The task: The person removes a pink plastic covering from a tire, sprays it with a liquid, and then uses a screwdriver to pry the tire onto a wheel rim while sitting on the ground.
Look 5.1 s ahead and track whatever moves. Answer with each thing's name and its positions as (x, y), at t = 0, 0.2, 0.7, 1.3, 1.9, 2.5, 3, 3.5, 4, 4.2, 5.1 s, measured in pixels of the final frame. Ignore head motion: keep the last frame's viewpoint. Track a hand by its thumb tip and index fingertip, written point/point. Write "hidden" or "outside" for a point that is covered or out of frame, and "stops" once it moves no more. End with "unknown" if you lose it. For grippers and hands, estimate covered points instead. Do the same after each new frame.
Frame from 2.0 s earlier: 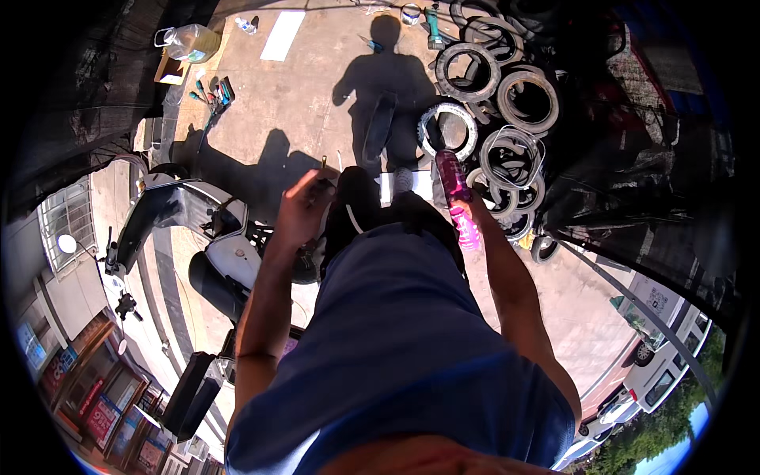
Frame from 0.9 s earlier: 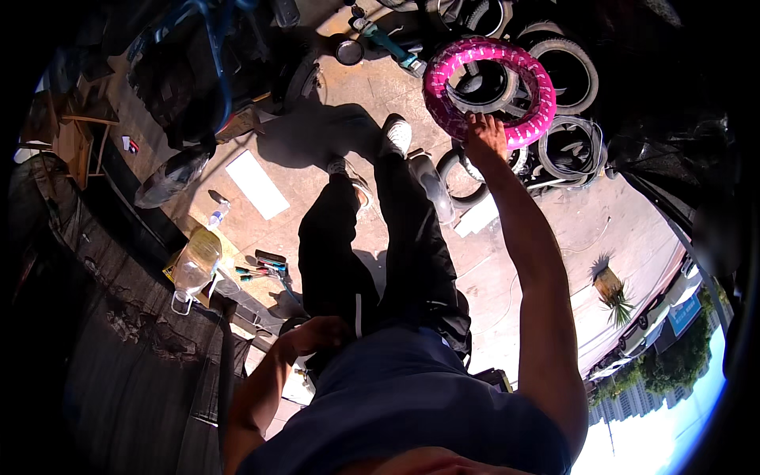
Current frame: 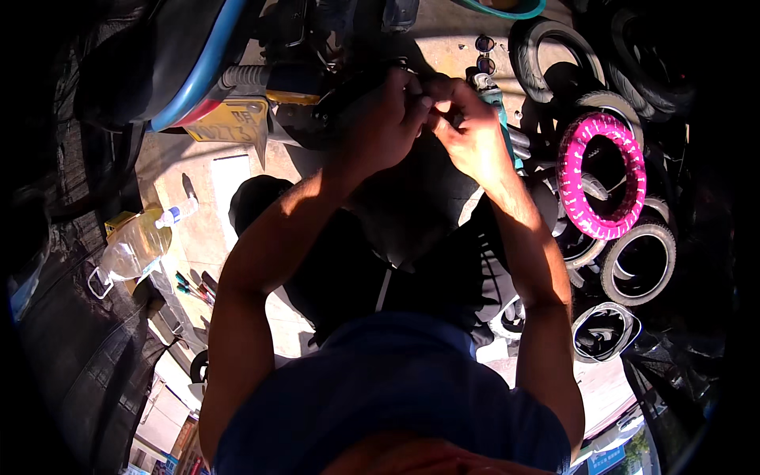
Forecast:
black wheel rim: (362, 89) (360, 82) (370, 87) (372, 87) (371, 97) (366, 99) (364, 115) stops
small bent metal valve stem: (427, 102) (437, 100) (445, 91) (420, 71) (417, 78) (399, 84) (404, 83) hidden hidden hidden hidden
left hand: (425, 102)/(415, 92) (369, 96)/(340, 69) (360, 108)/(344, 83) (362, 130)/(332, 103) (364, 123)/(344, 89) (363, 118)/(345, 91) (350, 136)/(326, 110) (358, 134)/(330, 104) (352, 145)/(330, 125) (357, 136)/(337, 109) (352, 151)/(329, 129)
right hand: (430, 118)/(433, 89) (446, 94)/(443, 76) (441, 94)/(440, 78) (425, 77)/(422, 56) (421, 80)/(420, 72) (405, 84)/(407, 72) (410, 80)/(416, 72) (395, 94)/(399, 83) stops

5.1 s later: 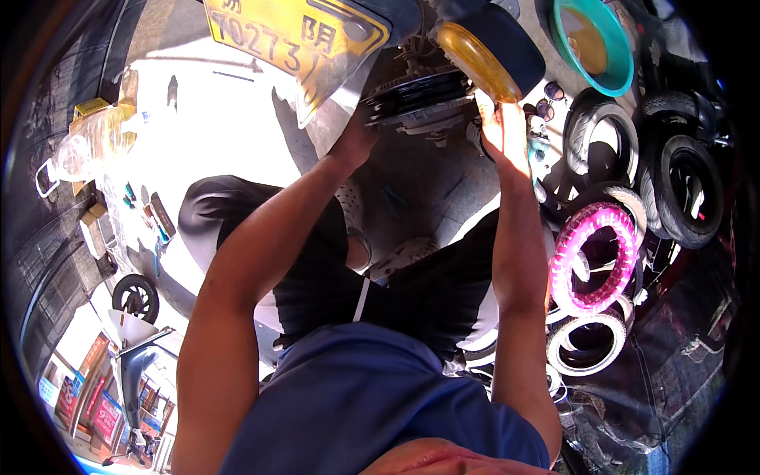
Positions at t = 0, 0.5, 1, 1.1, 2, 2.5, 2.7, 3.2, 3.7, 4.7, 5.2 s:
black wheel rim: (418, 99) (424, 102) (413, 102) (408, 101) (425, 97) (431, 99) (438, 110) (445, 112) (471, 94) (456, 97) (458, 98)
small bent metal valve stem: hidden (447, 106) (440, 109) (453, 98) (452, 89) hidden hidden hidden hidden hidden hidden
teal-handled pliers: (393, 199) (393, 199) (393, 199) (393, 199) (393, 199) (393, 199) (393, 199) (393, 199) (413, 192) (482, 169) (484, 163)
left hand: (386, 129)/(374, 94) (406, 121)/(401, 86) (405, 124)/(373, 78) (392, 128)/(362, 83) (405, 119)/(404, 73) (412, 120)/(413, 78) (416, 112)/(419, 70) (425, 109)/(435, 71) (427, 108)/(443, 81) (439, 100)/(454, 77) (445, 103)/(460, 78)
right hand: (473, 93)/(484, 85) (452, 105)/(458, 95) (448, 104)/(454, 92) (459, 98)/(467, 90) (463, 92)/(470, 80) (450, 89)/(461, 78) (454, 89)/(463, 78) (460, 98)/(451, 84) (392, 207)/(398, 196) (479, 179)/(475, 186) (479, 158)/(477, 171)

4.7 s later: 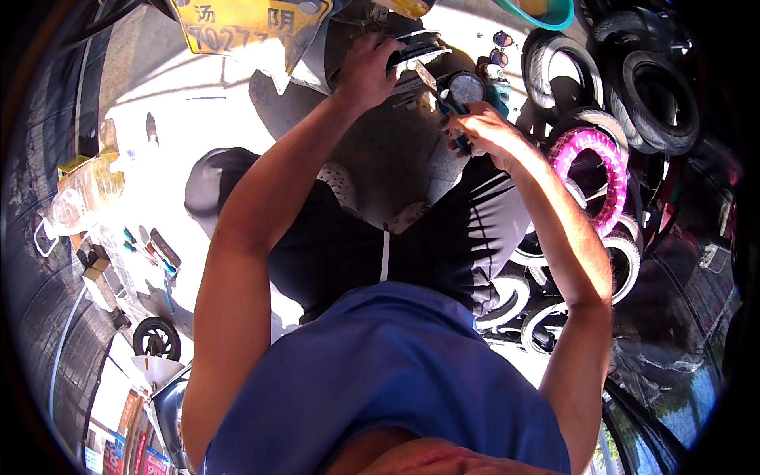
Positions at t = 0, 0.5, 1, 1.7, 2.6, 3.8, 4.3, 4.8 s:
black rubber scooter tire: (587, 182) (587, 182) (587, 182) (587, 182) (642, 231) (135, 356) (171, 328) (173, 333)
pink plastic tire wrapping: (587, 182) (587, 182) (587, 182) (587, 182) (632, 225) (136, 355) (174, 327) (170, 336)
black wheel rim: (406, 53) (408, 53) (414, 62) (425, 49) (423, 33) hidden hidden hidden
teal-handled pliers: (445, 107) (446, 101) (461, 97) (385, 161) hidden hidden hidden hidden
left hand: (396, 67)/(403, 44) (402, 69)/(409, 43) (401, 69)/(416, 45) (420, 69)/(419, 35) (480, 298)/(481, 231) (147, 352)/(154, 357) (177, 325)/(188, 337) (168, 325)/(180, 334)
right hand: (449, 123)/(448, 131) (444, 104)/(445, 117) (458, 95)/(461, 103) (401, 174)/(410, 170) (656, 227)/(655, 208) (168, 280)/(177, 261) (165, 247)/(164, 235) (164, 237)/(160, 223)

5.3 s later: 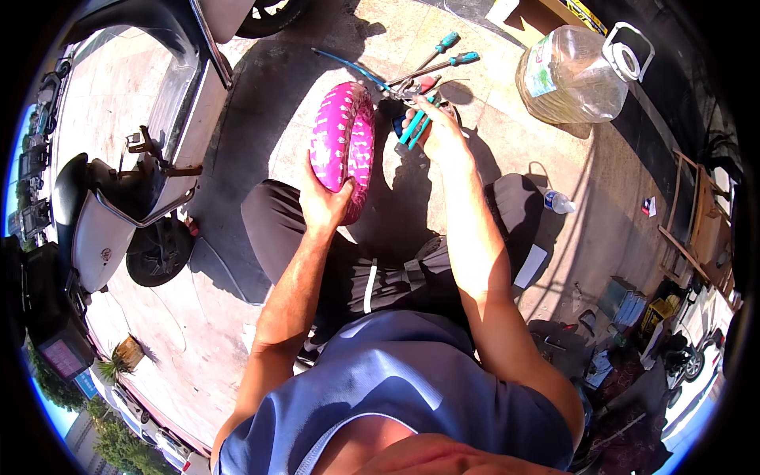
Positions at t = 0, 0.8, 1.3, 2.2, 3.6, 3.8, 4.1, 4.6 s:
black rubber scooter tire: (343, 150) (335, 172) (332, 172) (350, 189) (336, 169) (333, 169) (343, 167) (339, 171)
pink plastic tire wrapping: (343, 150) (335, 172) (332, 172) (350, 189) (336, 169) (333, 169) (343, 167) (339, 171)
teal utility knife: (418, 122) (354, 151) (340, 144) (362, 172) (347, 149) (349, 150) (362, 162) (353, 154)
left hand: (352, 178)/(305, 148) (324, 138)/(287, 128) (321, 137)/(288, 125) (343, 147)/(321, 133) (332, 169)/(300, 136) (328, 173)/(296, 140) (346, 177)/(316, 138) (342, 180)/(305, 144)
right hand: (419, 102)/(413, 106) (356, 162)/(366, 159) (341, 155)/(351, 149) (360, 177)/(371, 181) (351, 157)/(360, 160) (351, 159)/(359, 163) (360, 164)/(366, 175) (354, 162)/(361, 169)

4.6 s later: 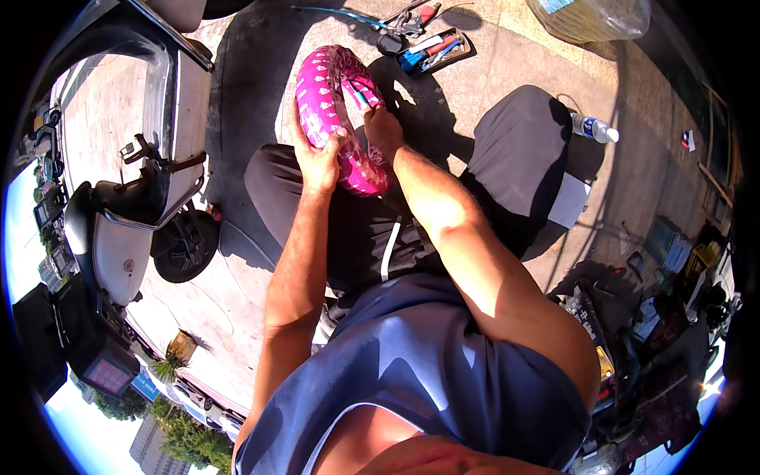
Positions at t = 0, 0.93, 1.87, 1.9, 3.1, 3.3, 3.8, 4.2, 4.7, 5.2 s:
black rubber scooter tire: (343, 120) (355, 130) (345, 124) (346, 125) (354, 148) (357, 151) (364, 152) (356, 141) (357, 132) (355, 145)
pink plastic tire wrapping: (343, 120) (354, 129) (344, 123) (344, 125) (353, 147) (356, 149) (363, 151) (352, 139) (348, 131) (348, 150)
teal utility knife: (362, 101) (376, 119) (369, 94) (369, 102) (379, 135) (384, 145) (390, 152) (383, 136) (384, 139) (386, 146)
left hand: (346, 129)/(297, 100) (371, 156)/(313, 121) (334, 102)/(290, 89) (335, 103)/(292, 89) (354, 147)/(301, 132) (357, 148)/(303, 135) (369, 156)/(314, 143) (347, 102)/(341, 101) (370, 156)/(348, 135) (345, 90)/(321, 87)
right hand: (365, 109)/(374, 115) (372, 120)/(378, 133) (355, 100)/(366, 110) (359, 106)/(368, 116) (378, 135)/(386, 145) (380, 139)/(390, 151) (384, 146)/(391, 155) (375, 128)/(384, 141) (377, 133)/(383, 143) (380, 140)/(386, 151)

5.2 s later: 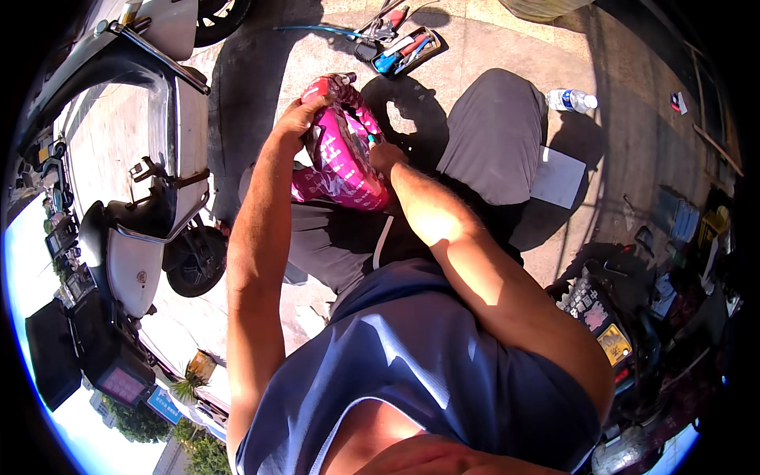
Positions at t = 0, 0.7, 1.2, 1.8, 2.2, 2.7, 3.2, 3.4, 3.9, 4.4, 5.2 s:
black rubber scooter tire: (344, 142) (344, 106) (344, 118) (337, 128) (340, 132) (342, 141) (340, 134) (337, 127) (303, 107) (316, 108) (106, 272)
pink plastic tire wrapping: (340, 148) (344, 107) (344, 120) (337, 128) (340, 132) (342, 144) (342, 136) (340, 128) (371, 107) (402, 104) (258, 117)
teal utility knife: (372, 140) (373, 115) (361, 98) (359, 119) (365, 125) (412, 75) (411, 57) stops
left hand: (331, 94)/(312, 94) (361, 137)/(314, 111) (351, 104)/(303, 69) (330, 122)/(292, 93) (340, 125)/(304, 92) (296, 128)/(280, 123) (275, 120)/(305, 104) (292, 97)/(309, 96) (480, 141)/(455, 143) (270, 78)/(297, 71) (111, 398)/(73, 327)
right hand: (374, 141)/(382, 152) (369, 123)/(374, 126) (358, 105)/(367, 115) (361, 126)/(370, 136) (366, 129)/(377, 139) (407, 81)/(405, 88) (345, 99)/(342, 101) (337, 100)/(326, 109) (364, 106)/(360, 80) (329, 94)/(317, 78) (214, 101)/(209, 87)

